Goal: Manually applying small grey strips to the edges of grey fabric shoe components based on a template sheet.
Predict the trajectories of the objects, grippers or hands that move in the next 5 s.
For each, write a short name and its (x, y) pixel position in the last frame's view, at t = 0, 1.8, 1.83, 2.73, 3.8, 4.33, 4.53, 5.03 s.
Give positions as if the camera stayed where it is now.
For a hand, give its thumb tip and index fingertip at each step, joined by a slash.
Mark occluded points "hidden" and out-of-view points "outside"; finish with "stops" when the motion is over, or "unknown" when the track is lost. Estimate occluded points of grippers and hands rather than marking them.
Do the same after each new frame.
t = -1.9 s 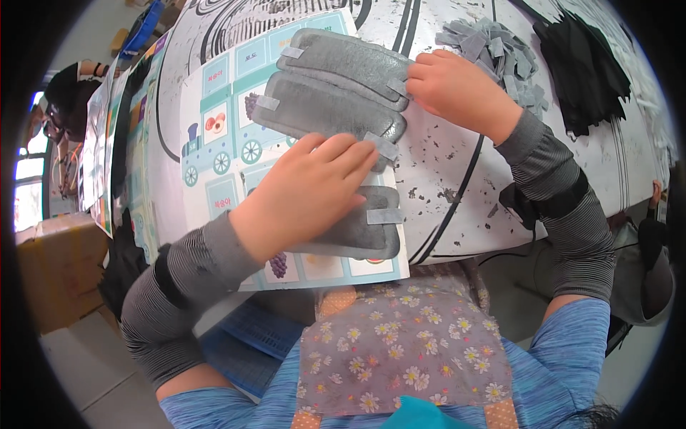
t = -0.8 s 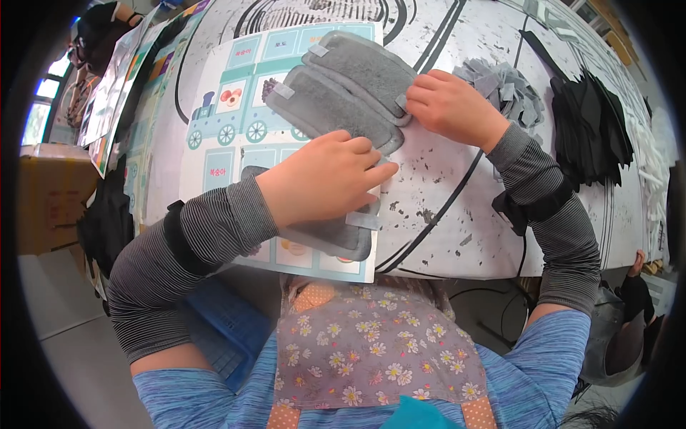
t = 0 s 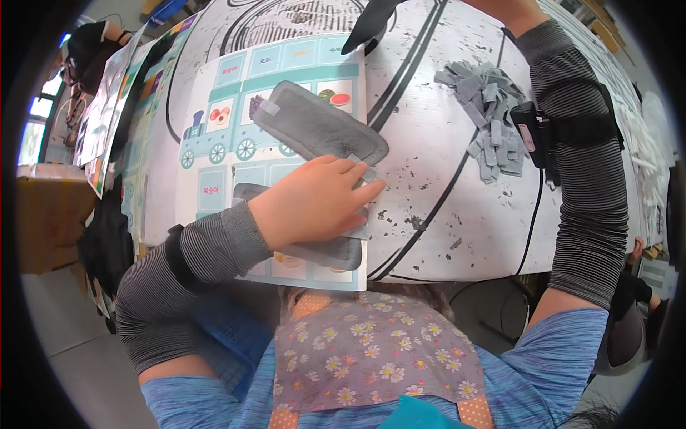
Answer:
grey fabric pad with tabs: (370, 21) (563, 211) (563, 212) hidden (612, 230) (612, 230) (612, 230) hidden
left hand: (356, 217)/(379, 184) (291, 227)/(322, 201) (283, 235)/(310, 209) (262, 258)/(277, 239) (294, 268)/(286, 259) (293, 268)/(290, 262) (278, 258)/(280, 252) (277, 260)/(281, 251)
right hand: outside (535, 187)/(537, 181) (535, 186)/(537, 180) (517, 121)/(528, 105) (491, 119)/(494, 115) (508, 83)/(509, 84) (521, 66)/(519, 63) (518, 76)/(514, 69)

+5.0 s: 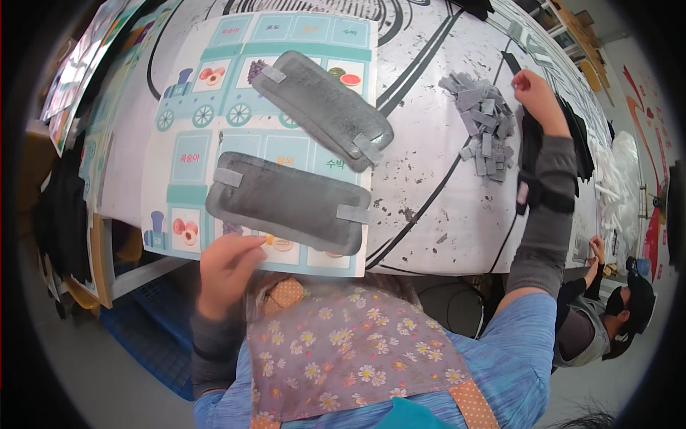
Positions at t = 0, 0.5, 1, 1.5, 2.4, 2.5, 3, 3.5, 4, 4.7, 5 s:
grey fabric pad with tabs: (323, 109) (321, 107) (319, 105) (316, 92) (496, 246) (497, 246) (532, 244) (539, 249) stops
left hand: (251, 248)/(257, 239) (258, 248)/(262, 237) (264, 249)/(267, 238) (265, 243)/(268, 233) (248, 235)/(251, 225) (246, 233)/(250, 222) (243, 230)/(247, 219) (253, 234)/(255, 225) (271, 258)/(269, 247) stops
right hand: (517, 96)/(514, 89) (391, 152)/(384, 143) (375, 143)/(369, 138) (385, 120)/(383, 112) (530, 276)/(540, 268) (533, 276)/(540, 267) (557, 262)/(560, 247) (460, 216)/(466, 193) (477, 227)/(470, 210) (498, 163)/(506, 155) (390, 226)/(384, 214)

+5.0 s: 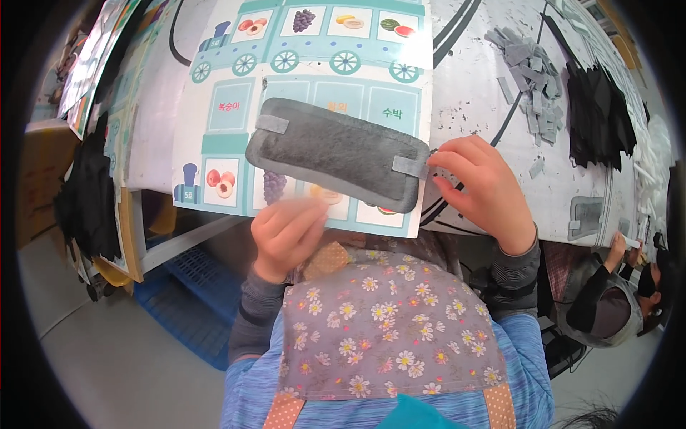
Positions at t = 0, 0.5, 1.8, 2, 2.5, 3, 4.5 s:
grey fabric pad with tabs: (337, 153) (338, 156) (336, 156) (336, 156) (335, 156) (340, 155) (473, 171)
small grey strip: (536, 166) (536, 166) (548, 110) hidden hidden hidden hidden
left hand: (320, 212)/(321, 205) (312, 209)/(314, 203) (312, 209)/(313, 203) (313, 210)/(314, 204) (312, 208)/(314, 201) (314, 208)/(314, 201) (332, 234)/(324, 203)
right hand: (445, 179)/(440, 165) (435, 180)/(433, 173) (536, 118)/(542, 106) (457, 167)/(453, 156) (433, 185)/(426, 175) (442, 174)/(437, 166) (551, 216)/(556, 211)

